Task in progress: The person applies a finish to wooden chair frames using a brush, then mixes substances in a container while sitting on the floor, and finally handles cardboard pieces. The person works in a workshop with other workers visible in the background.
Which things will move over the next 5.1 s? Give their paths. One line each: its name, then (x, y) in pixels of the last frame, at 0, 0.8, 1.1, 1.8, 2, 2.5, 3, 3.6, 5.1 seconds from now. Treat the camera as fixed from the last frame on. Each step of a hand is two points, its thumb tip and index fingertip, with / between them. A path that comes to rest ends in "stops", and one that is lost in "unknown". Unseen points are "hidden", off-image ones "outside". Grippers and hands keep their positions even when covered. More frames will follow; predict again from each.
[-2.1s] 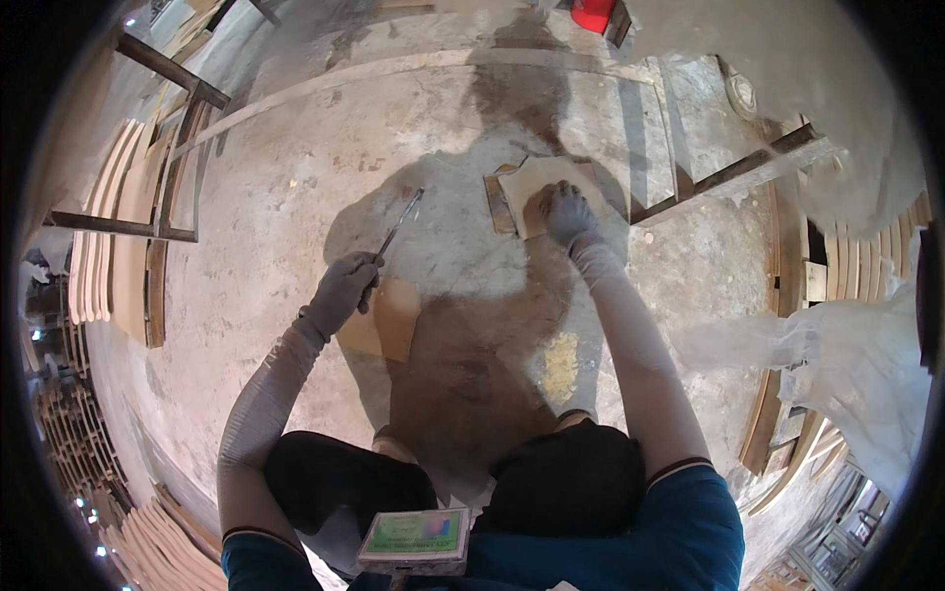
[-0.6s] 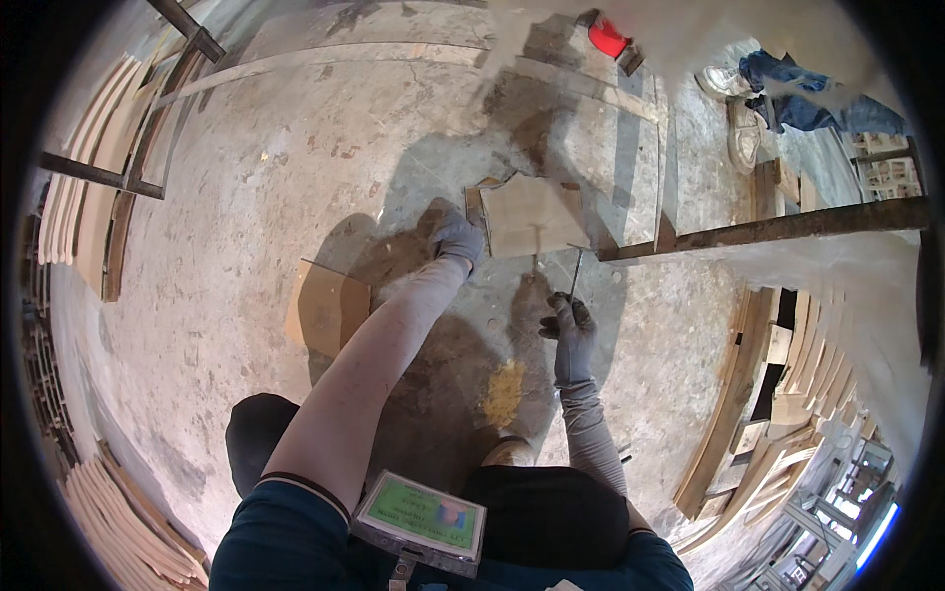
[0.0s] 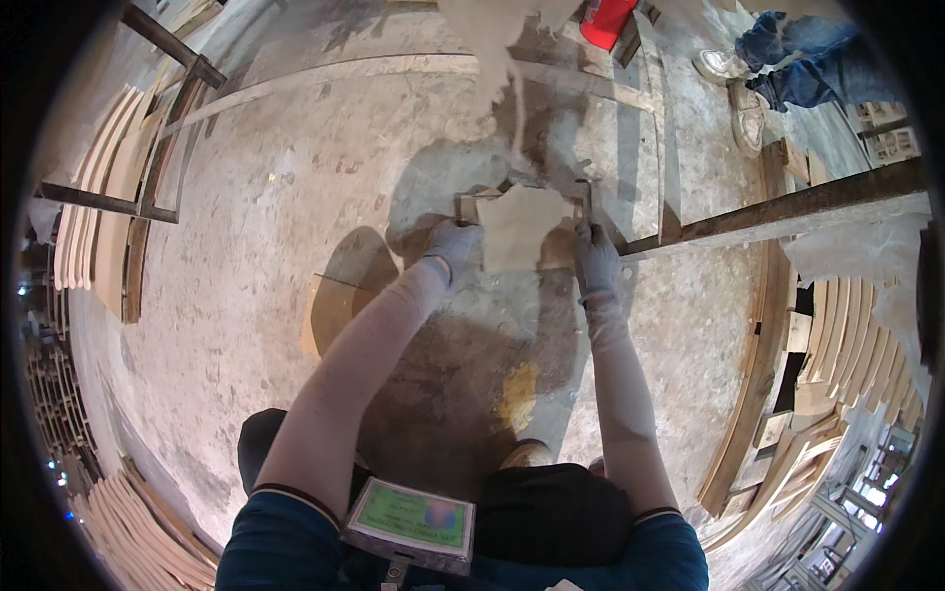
L-shaped metal tool: (588, 210) (503, 280) (469, 300) (529, 294) (561, 298) (604, 276) (567, 241) (567, 241) hidden
torn layered cardboard pieces: (523, 226) (340, 324) (351, 326) (426, 300) (473, 267) (553, 215) (553, 215) (553, 215) hidden
left hand: (484, 230)/(484, 225) (307, 319)/(308, 307) (336, 329)/(305, 311) (393, 303)/(386, 296) (442, 274)/(438, 270) (503, 214)/(480, 192) (444, 296)/(431, 269) (477, 548)/(471, 524) unknown
right hand: (588, 226)/(590, 230) (496, 316)/(489, 315) (465, 332)/(460, 333) (524, 325)/(518, 323) (556, 329)/(546, 327) (596, 299)/(599, 290) (536, 355)/(539, 329) (459, 574)/(460, 552) unknown

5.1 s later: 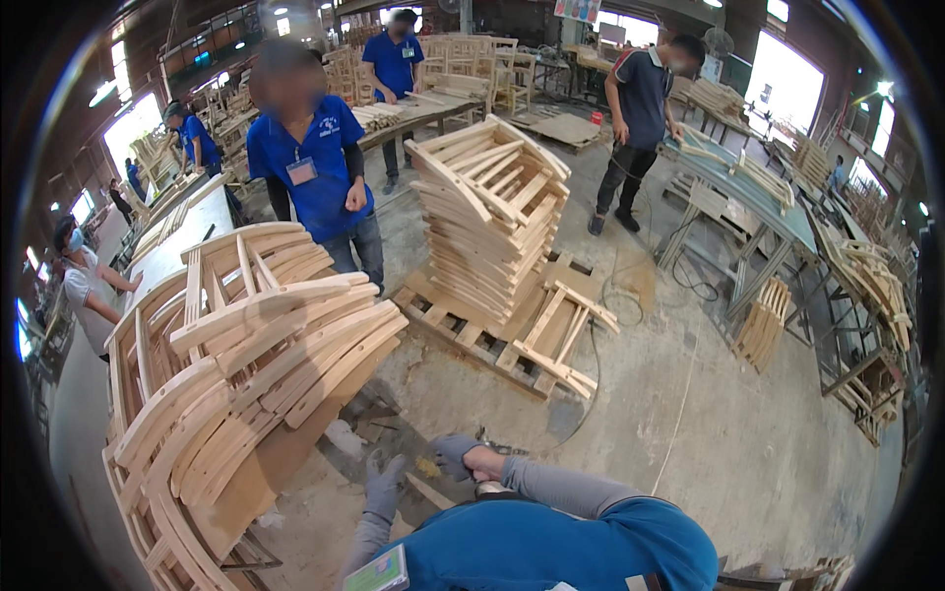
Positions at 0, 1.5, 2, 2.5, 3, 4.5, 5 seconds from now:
pair of gray work gloves: hidden hidden (396, 469) (344, 567) outside (217, 574) outside
left hand: (398, 461)/(390, 454) (411, 464)/(402, 454) (371, 472)/(385, 466) (338, 564)/(348, 560) outside (241, 574)/(237, 570) outside
right hand: (437, 444)/(429, 446) (464, 411)/(462, 400) (431, 445)/(414, 440) (394, 462)/(381, 455) (363, 438)/(354, 434) (228, 550)/(242, 565) outside

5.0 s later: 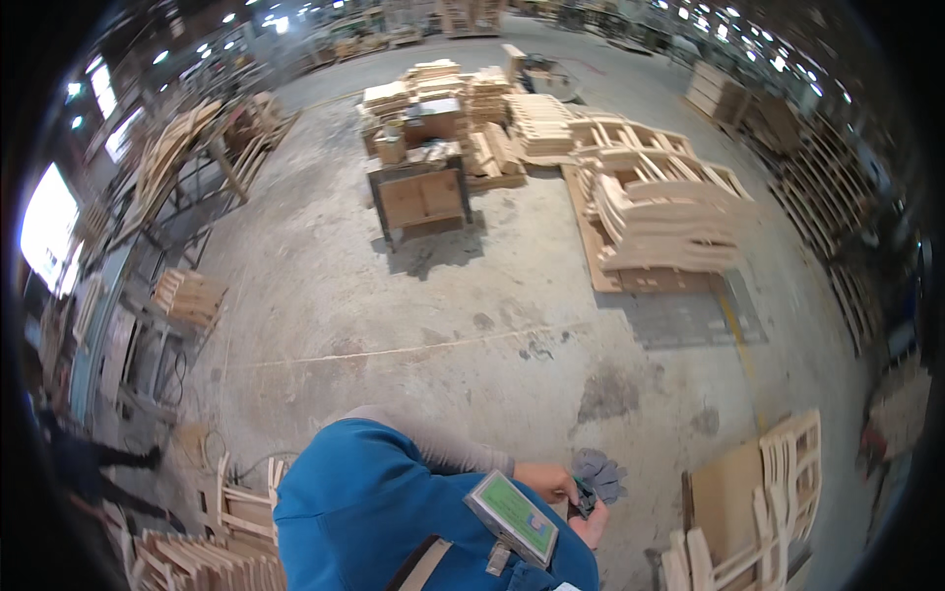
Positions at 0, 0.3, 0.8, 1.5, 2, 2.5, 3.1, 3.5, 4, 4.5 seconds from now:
pair of gray work gloves: (596, 479) (599, 412) (566, 257) (449, 162) (425, 139) stops
left hand: (560, 498)/(564, 501) (494, 376)/(491, 382) (464, 253)/(464, 265) (380, 255)/(373, 267) (383, 206)/(378, 218) (399, 186)/(394, 200) (400, 185)/(396, 198) (400, 188)/(397, 200) (403, 192)/(399, 202) (399, 179)/(395, 191)
right hand: (597, 492)/(592, 482) (601, 407)/(594, 396) (567, 253)/(564, 246) (452, 150)/(449, 150) (427, 129)/(425, 129) (412, 140)/(413, 145) (398, 145)/(400, 143) (400, 142)/(401, 144) (431, 124)/(432, 126) (434, 124)/(435, 128)

